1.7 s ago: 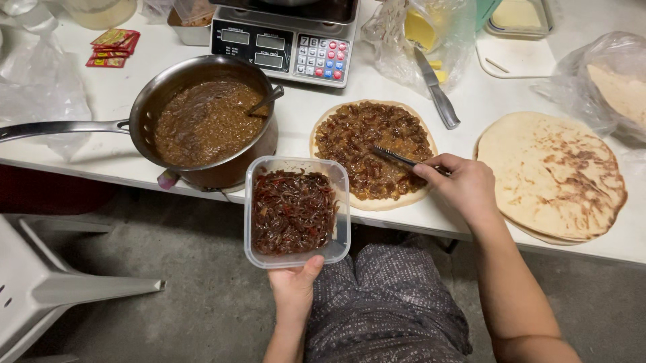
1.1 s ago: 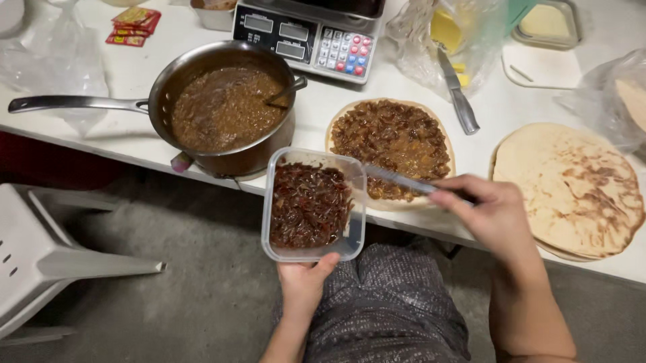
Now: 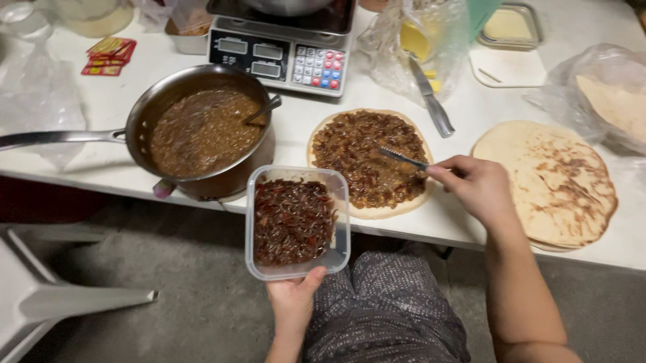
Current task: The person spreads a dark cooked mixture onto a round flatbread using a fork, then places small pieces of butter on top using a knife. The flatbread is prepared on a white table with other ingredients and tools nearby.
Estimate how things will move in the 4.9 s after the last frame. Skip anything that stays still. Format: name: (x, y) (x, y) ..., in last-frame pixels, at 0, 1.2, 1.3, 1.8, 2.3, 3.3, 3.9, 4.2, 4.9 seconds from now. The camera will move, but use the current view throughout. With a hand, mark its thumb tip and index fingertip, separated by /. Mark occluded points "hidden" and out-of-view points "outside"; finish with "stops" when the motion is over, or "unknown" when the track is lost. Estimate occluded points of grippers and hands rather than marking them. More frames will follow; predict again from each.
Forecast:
metal tongs: (419, 164) (428, 162) (408, 186) (360, 212) (433, 157) (366, 206) (429, 158) (420, 160) (421, 159)
left hand: (321, 270)/(294, 243) (326, 270)/(303, 242) (328, 268)/(302, 240) (335, 268)/(303, 237) (330, 272)/(303, 242) (335, 266)/(301, 234) (326, 270)/(299, 241) stops
right hand: (431, 171)/(435, 168) (445, 177)/(453, 165) (423, 202)/(424, 185) (370, 222)/(378, 208) (449, 166)/(456, 159) (380, 216)/(387, 204) (440, 167)/(445, 164) (425, 168)/(434, 166) (420, 168)/(433, 165)

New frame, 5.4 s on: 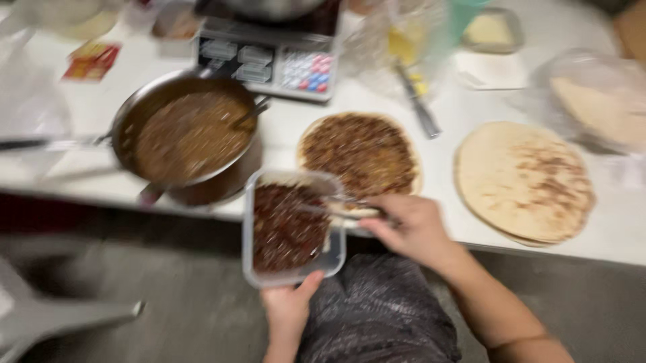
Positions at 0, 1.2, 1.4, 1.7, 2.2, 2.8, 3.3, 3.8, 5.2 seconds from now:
clear plastic container of dark mixture: (294, 228) (284, 228) (282, 230) (282, 231) (280, 229) (284, 227) (296, 220) stops
metal tongs: (348, 207) (425, 169) (418, 169) (432, 166) (423, 171) (423, 174) (369, 213) (371, 205) (350, 216)
left hand: (321, 275)/(299, 252) (308, 274)/(279, 248) (307, 275)/(280, 252) (306, 276)/(275, 249) (305, 275)/(277, 250) (307, 273)/(281, 249) (325, 270)/(296, 242) stops
right hand: (363, 223)/(366, 203) (435, 176)/(441, 176) (424, 175)/(433, 177) (435, 174)/(445, 176) (427, 177)/(437, 178) (429, 180)/(439, 179) (385, 226)/(394, 211) (387, 214)/(391, 205) (362, 227)/(371, 216)

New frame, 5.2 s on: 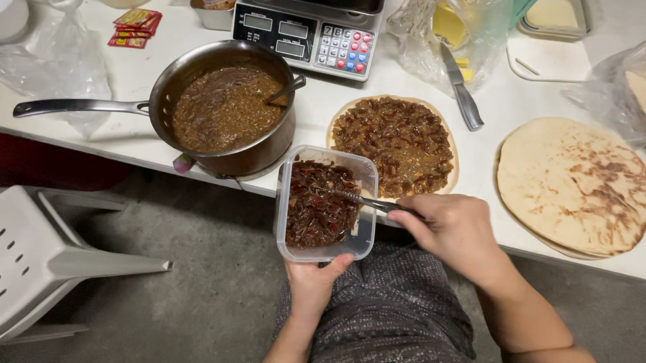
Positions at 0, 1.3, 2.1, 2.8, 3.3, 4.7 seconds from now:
metal tongs: (380, 204) (440, 160) (448, 159) (381, 202) (434, 192) (454, 194)
left hand: (351, 257)/(320, 221) (336, 258)/(310, 228) (341, 255)/(317, 224) (352, 258)/(316, 219) (345, 258)/(319, 224) (344, 256)/(324, 228)
right hand: (392, 216)/(402, 206) (439, 171)/(454, 168) (449, 170)/(460, 165) (392, 216)/(401, 199) (458, 206)/(455, 197) (463, 206)/(466, 198)

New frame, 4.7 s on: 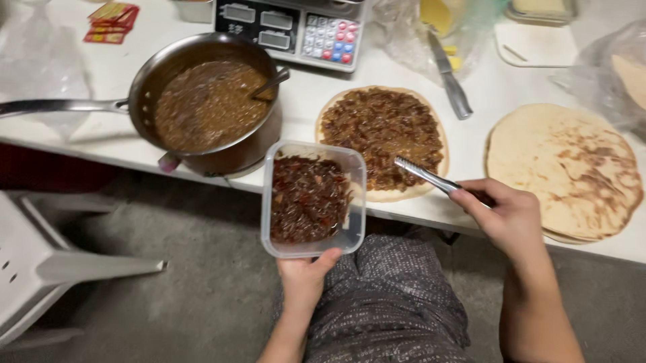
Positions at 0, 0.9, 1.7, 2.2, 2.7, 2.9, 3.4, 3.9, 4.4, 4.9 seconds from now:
metal tongs: (444, 184) (393, 191) (443, 161) (428, 164) (435, 164) (457, 159) (459, 151) (434, 167) (436, 161) (390, 195)
left hand: (338, 251)/(316, 223) (339, 248)/(310, 214) (328, 250)/(297, 217) (325, 251)/(301, 222) (327, 249)/(307, 225) (326, 249)/(306, 226) (327, 248)/(303, 217) stops
right hand: (454, 195)/(457, 187) (414, 202)/(415, 190) (449, 171)/(460, 169) (434, 173)/(444, 171) (443, 174)/(453, 171) (465, 172)/(472, 165) (465, 166)/(479, 156) (440, 176)/(451, 170) (441, 172)/(451, 167) (404, 207)/(414, 194)

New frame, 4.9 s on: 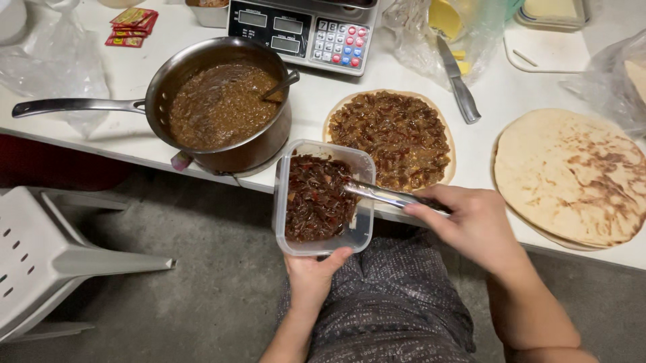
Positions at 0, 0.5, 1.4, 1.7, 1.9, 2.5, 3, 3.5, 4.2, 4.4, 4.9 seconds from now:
metal tongs: (398, 199) (401, 192) (473, 167) (454, 168) (461, 165) (464, 160) (465, 161) (386, 195) (471, 180) (461, 179) (467, 177)
left hand: (349, 250)/(313, 216) (350, 250)/(304, 215) (338, 254)/(315, 224) (337, 253)/(313, 223) (338, 252)/(315, 223) (338, 250)/(322, 228) (344, 249)/(319, 218) (355, 251)/(301, 220) (348, 253)/(317, 220) stops
right hand: (412, 211)/(422, 198) (415, 201)/(418, 192) (478, 176)/(491, 177) (460, 174)/(473, 174) (465, 172)/(479, 172) (469, 168)/(479, 168) (469, 172)/(478, 169) (394, 208)/(410, 198) (486, 191)/(492, 183) (469, 187)/(476, 184) (473, 188)/(485, 183)

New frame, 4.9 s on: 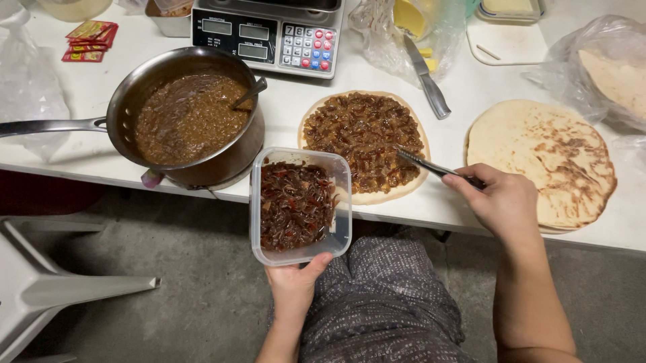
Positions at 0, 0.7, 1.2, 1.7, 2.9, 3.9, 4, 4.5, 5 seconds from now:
metal tongs: (441, 170) (374, 196) (398, 185) (437, 172) (441, 174) (377, 201) (392, 195) (444, 164) (444, 164)
left hand: (329, 255)/(296, 223) (342, 256)/(282, 227) (342, 254)/(283, 227) (333, 257)/(300, 229) (332, 256)/(296, 226) (344, 254)/(284, 227) (343, 255)/(285, 228) (333, 256)/(298, 224) (326, 257)/(297, 228)
right hand: (448, 180)/(459, 175) (384, 210)/(399, 199) (412, 196)/(419, 183) (444, 181)/(458, 177) (448, 184)/(456, 175) (389, 209)/(395, 200) (407, 202)/(409, 193) (451, 171)/(464, 171) (448, 170)/(462, 171)

